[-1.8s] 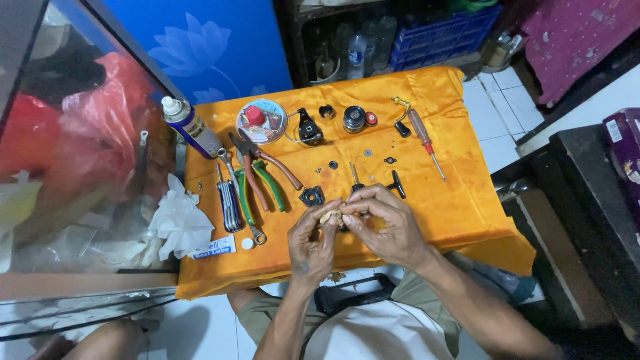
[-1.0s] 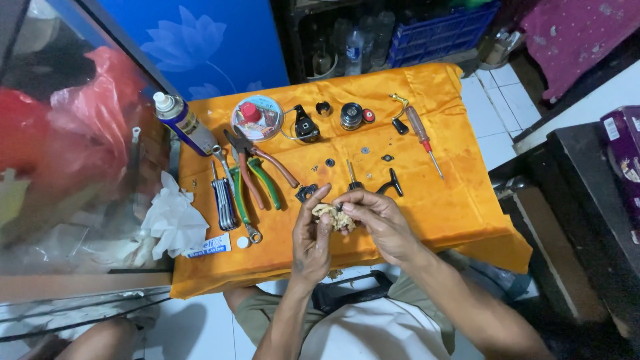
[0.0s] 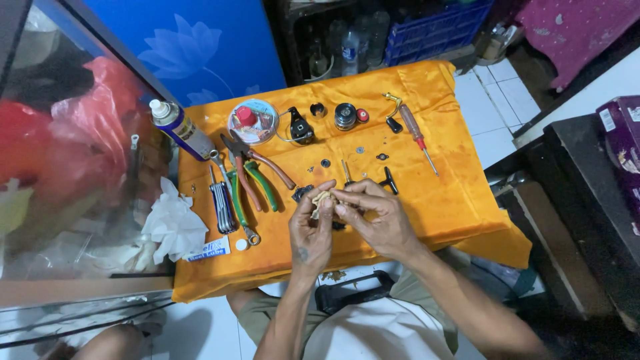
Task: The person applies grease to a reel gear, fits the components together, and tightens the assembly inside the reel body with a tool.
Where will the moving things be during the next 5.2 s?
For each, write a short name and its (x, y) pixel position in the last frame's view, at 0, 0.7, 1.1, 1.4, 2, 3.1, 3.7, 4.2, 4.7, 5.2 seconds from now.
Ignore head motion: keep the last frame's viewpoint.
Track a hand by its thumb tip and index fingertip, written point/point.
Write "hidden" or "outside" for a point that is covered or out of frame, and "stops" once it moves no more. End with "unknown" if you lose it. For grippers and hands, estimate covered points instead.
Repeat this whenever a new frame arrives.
crumpled stained tissue: (322, 202) (318, 201) (313, 211) (310, 217) (246, 265) (307, 277) (267, 286) (232, 328) (213, 314) (216, 306)
small round metal bearing: hidden (340, 193) (334, 199) (332, 202) (377, 201) (324, 261) (279, 267) (243, 304) (201, 296) (200, 285)
left hand: (328, 201)/(332, 181) (309, 202)/(316, 191) (306, 196)/(320, 202) (325, 204)/(330, 202) (263, 249)/(270, 245) (328, 266)/(325, 266) (277, 274)/(279, 260) (239, 313)/(239, 293) (195, 305)/(200, 284) (197, 295)/(199, 274)
right hand: (337, 208)/(333, 191) (345, 195)/(338, 187) (335, 202)/(332, 194) (335, 207)/(333, 198) (380, 202)/(379, 192) (336, 276)/(328, 259) (254, 225)/(244, 200) (207, 271)/(196, 247) (202, 252)/(189, 250) (231, 252)/(197, 237)

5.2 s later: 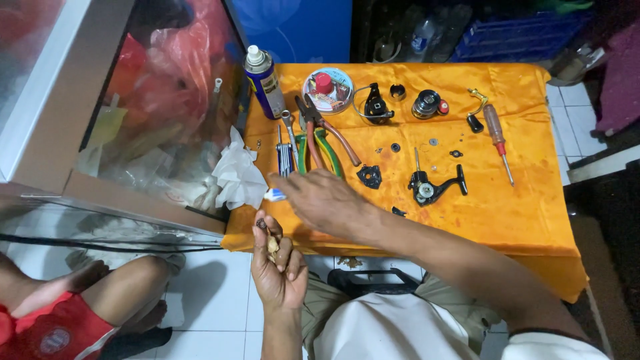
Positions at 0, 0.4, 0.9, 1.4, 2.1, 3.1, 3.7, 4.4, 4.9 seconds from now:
crumpled stained tissue: (272, 246) (343, 221) (360, 221) (377, 220) (377, 219) (378, 217) stops
small round metal bearing: (261, 223) (341, 196) (395, 194) (399, 191) (399, 191) (401, 190) (406, 189) (402, 192) (404, 195)
white and blue reel lube tube: (277, 194) (385, 206) (419, 199) (413, 194) (413, 192) (411, 195) (416, 192) (415, 194) (417, 198)
left hand: (257, 231)/(262, 213) (337, 204)/(343, 192) (391, 199)/(398, 189) (398, 198)/(399, 186) (397, 197)/(398, 186) (401, 198)/(400, 185) (406, 194)/(405, 180) (399, 202)/(400, 190) (402, 201)/(407, 187)
right hand: (296, 199)/(270, 177) (386, 207)/(376, 200) (424, 184)/(425, 205) (416, 176)/(428, 197) (415, 176)/(432, 195) (416, 182)/(433, 200) (418, 176)/(438, 192) (418, 177)/(438, 195) (421, 182)/(438, 197)

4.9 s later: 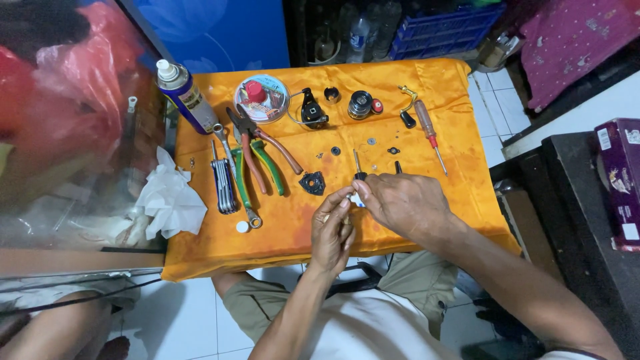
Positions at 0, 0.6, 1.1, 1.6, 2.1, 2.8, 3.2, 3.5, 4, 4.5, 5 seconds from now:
white and blue reel lube tube: (358, 200) (362, 203) (363, 208) (362, 209) (363, 202) (376, 200) (367, 203) stops
right hand: (358, 184)/(378, 196) (362, 188)/(383, 199) (363, 191)/(383, 199) (361, 194)/(387, 206) (365, 188)/(387, 198) (375, 178)/(394, 206) (367, 184)/(385, 203) (367, 186)/(384, 201) (366, 189)/(386, 202) (361, 189)/(384, 202) (360, 189)/(385, 202)

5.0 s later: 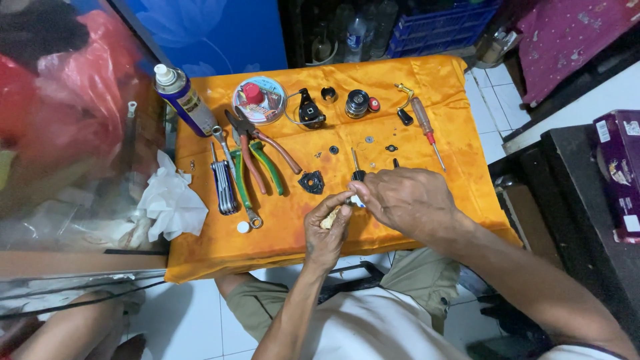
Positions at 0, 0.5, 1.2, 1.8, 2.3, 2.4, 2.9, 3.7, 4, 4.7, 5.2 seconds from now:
crumpled stained tissue: (330, 218) (329, 216) (322, 214) (320, 213) (317, 213) (316, 212) (286, 236) (202, 246) (229, 247) (327, 244) (297, 215)
small round metal bearing: (348, 201) (348, 198) (339, 195) (338, 191) (334, 191) (333, 192) (300, 213) (190, 235) (226, 229) (350, 227) (337, 190)
white and blue reel lube tube: (358, 202) (359, 202) (366, 231) (364, 227) (360, 231) (361, 231) (276, 187) (208, 200) (206, 218) stops
left hand: (349, 208)/(352, 196) (347, 205)/(351, 192) (340, 200)/(347, 187) (337, 198)/(343, 184) (333, 198)/(341, 185) (332, 198)/(339, 185) (296, 219)/(303, 208) (186, 244)/(190, 227) (224, 235)/(231, 220) (345, 232)/(352, 225) (316, 203)/(299, 183)
right hand: (355, 187)/(381, 200) (360, 188)/(381, 198) (363, 213)/(346, 205) (364, 212)/(344, 193) (360, 213)/(337, 195) (357, 210)/(334, 195) (272, 181)/(261, 182) (196, 207)/(197, 182) (235, 191)/(225, 174) (358, 227)/(354, 218) (341, 194)/(337, 187)

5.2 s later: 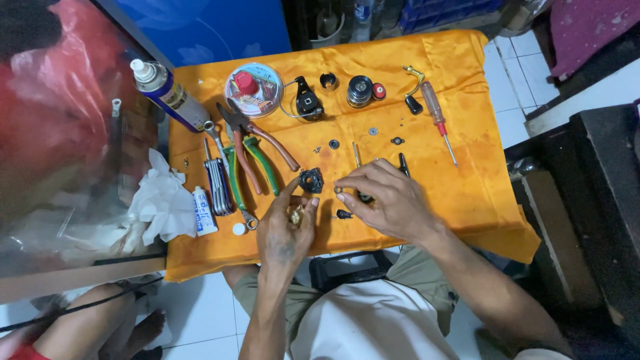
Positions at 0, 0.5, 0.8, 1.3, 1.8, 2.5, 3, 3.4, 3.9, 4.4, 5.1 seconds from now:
crumpled stained tissue: (296, 214) (294, 218) (293, 221) (291, 226) (294, 229) (273, 219) (323, 205) (337, 205) (361, 202) (340, 207) (345, 201)
small round metal bearing: (338, 189) hidden hidden hidden hidden hidden (327, 235) (333, 241) (333, 243) hidden hidden
black reel side cover plate: (311, 180) (305, 190) (304, 185) (312, 192) (307, 204) (262, 198) (307, 181) (320, 190) (326, 198) (334, 203) (336, 195)
left hand: (316, 202)/(298, 179) (309, 206)/(292, 187) (308, 199)/(294, 185) (317, 210)/(296, 191) (316, 217)/(294, 186) (251, 213)/(258, 184) (293, 190)/(313, 173) (303, 198)/(323, 178) (314, 210)/(326, 183) (327, 213)/(331, 181) (338, 209)/(324, 182)
right hand: (342, 194)/(338, 186) (311, 185)/(308, 180) (311, 181)/(308, 171) (328, 196)/(321, 178) (318, 201)/(310, 186) (383, 187)/(381, 174) (332, 247)/(325, 237) (338, 223)/(334, 203) (371, 218)/(368, 204) (351, 220)/(351, 208) (352, 210)/(336, 211)

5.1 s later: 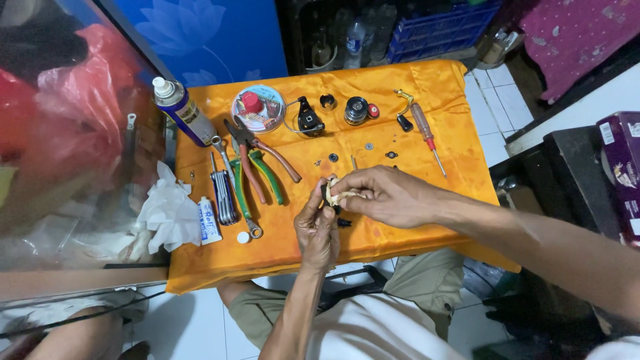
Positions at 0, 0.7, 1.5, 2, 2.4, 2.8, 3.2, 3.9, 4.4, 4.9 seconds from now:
crumpled stained tissue: (337, 194) (437, 171) (358, 194) (358, 200) (382, 192) (340, 202) (337, 196) (371, 183) (329, 192) (333, 198)
black reel side cover plate: (328, 195) (329, 195) (341, 198) (346, 201) (341, 199) (338, 200) (337, 195) (328, 189) stops
left hand: (330, 208)/(317, 184) (316, 204)/(323, 176) (343, 212)/(332, 187) (346, 213)/(334, 189) (333, 211)/(328, 185) (336, 213)/(330, 189) (337, 210)/(325, 188) (316, 201)/(315, 175) (322, 204)/(319, 180) (330, 205)/(316, 183)
right hand: (343, 201)/(329, 204) (430, 153)/(435, 149) (347, 204)/(353, 191) (340, 203)/(350, 185) (367, 189)/(362, 185) (356, 211)/(347, 207) (352, 209)/(347, 205) (358, 176)/(346, 178) (351, 198)/(339, 197) (346, 202)/(337, 201)

